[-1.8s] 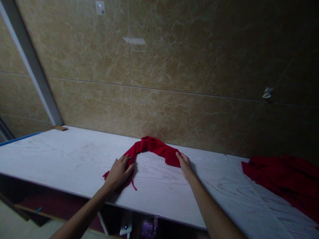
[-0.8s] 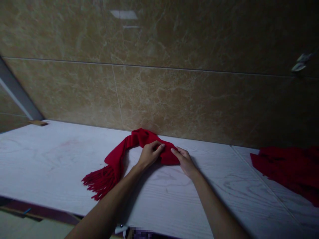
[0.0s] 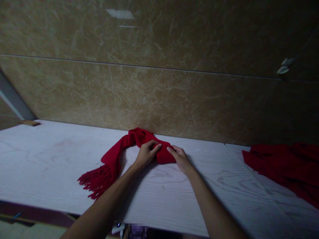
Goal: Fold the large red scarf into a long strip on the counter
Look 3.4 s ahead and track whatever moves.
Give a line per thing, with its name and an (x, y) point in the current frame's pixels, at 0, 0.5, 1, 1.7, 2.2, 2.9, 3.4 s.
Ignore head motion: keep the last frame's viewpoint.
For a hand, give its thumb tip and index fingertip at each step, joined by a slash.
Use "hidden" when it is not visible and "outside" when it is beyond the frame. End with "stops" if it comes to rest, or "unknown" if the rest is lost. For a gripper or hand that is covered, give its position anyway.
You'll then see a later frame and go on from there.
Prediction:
left hand: (162, 145)/(160, 148) (162, 145)/(160, 148) (162, 145)/(161, 147) (162, 145)/(161, 148) (162, 145)/(160, 147) (159, 142)/(161, 142) (167, 151)/(168, 144)
right hand: (167, 147)/(165, 150) (167, 147)/(165, 150) (167, 148)/(164, 149) (167, 148)/(164, 150) (167, 148)/(164, 150) (170, 144)/(169, 149) (173, 143)/(172, 140)

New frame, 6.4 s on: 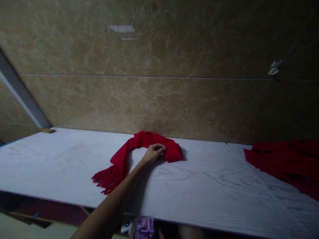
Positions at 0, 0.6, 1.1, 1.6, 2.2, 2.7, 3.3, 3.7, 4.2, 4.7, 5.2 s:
red fringed scarf: (143, 139) (140, 140) (141, 139) (142, 139) (147, 141) (149, 141) (149, 142) (149, 143) (164, 142) stops
left hand: (166, 150)/(165, 150) (166, 149)/(165, 149) (167, 150)/(167, 150) (170, 153)/(171, 153) (170, 150)/(169, 152) (170, 151)/(168, 153) (170, 151)/(169, 154) (169, 151)/(168, 154) (168, 151)/(168, 154) (159, 144)/(160, 144) (156, 146)/(157, 147)

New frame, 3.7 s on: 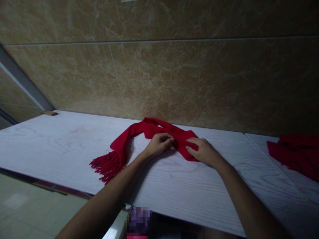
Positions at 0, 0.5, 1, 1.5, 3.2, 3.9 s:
red fringed scarf: (152, 129) (169, 128) (169, 129) (168, 129) (163, 127) (164, 127)
left hand: (176, 139)/(174, 143) (174, 139)/(174, 142) (164, 131)/(165, 131) (160, 133)/(162, 134) (161, 129)/(158, 135) (162, 130)/(158, 134)
right hand: (187, 147)/(182, 142) (214, 135)/(214, 131) (212, 136)/(208, 134) (216, 135)/(213, 135) (193, 140)/(193, 141) (192, 141)/(191, 143)

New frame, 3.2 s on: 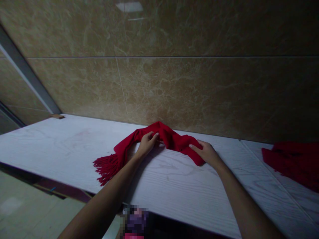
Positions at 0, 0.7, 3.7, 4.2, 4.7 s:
red fringed scarf: (161, 131) (162, 131) (158, 165) (151, 151) (126, 142)
left hand: (160, 133)/(157, 139) (161, 134)/(157, 138) (179, 151)/(179, 132) (148, 112)/(149, 113) (123, 133)/(125, 126)
right hand: (189, 145)/(190, 146) (189, 145)/(188, 148) (196, 142)/(205, 141) (201, 195)/(197, 183) (174, 214)/(175, 199)

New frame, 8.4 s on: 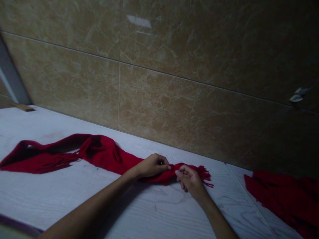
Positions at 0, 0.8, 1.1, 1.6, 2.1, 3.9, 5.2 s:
red fringed scarf: (109, 155) (108, 156) (108, 155) (109, 155) (107, 153) (119, 155) (139, 165)
left hand: (171, 168)/(168, 171) (171, 166)/(168, 170) (171, 166)/(169, 170) (171, 161)/(166, 164) (144, 135)/(147, 138) unknown
right hand: (175, 170)/(178, 175) (170, 176)/(173, 172) (172, 174)/(171, 173) (176, 170)/(172, 173) (176, 172)/(177, 177) (178, 172)/(171, 165) (234, 173)/(211, 160)

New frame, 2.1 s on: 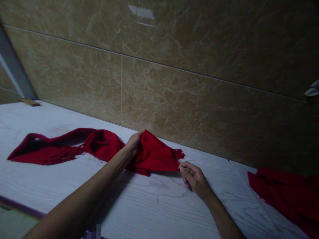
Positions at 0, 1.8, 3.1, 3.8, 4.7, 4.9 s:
red fringed scarf: (111, 147) (122, 149) (142, 159) (136, 167) (149, 170) (150, 170)
right hand: (179, 168)/(180, 172) (181, 167)/(174, 160) (240, 170)/(215, 156) (180, 158)/(177, 153) unknown

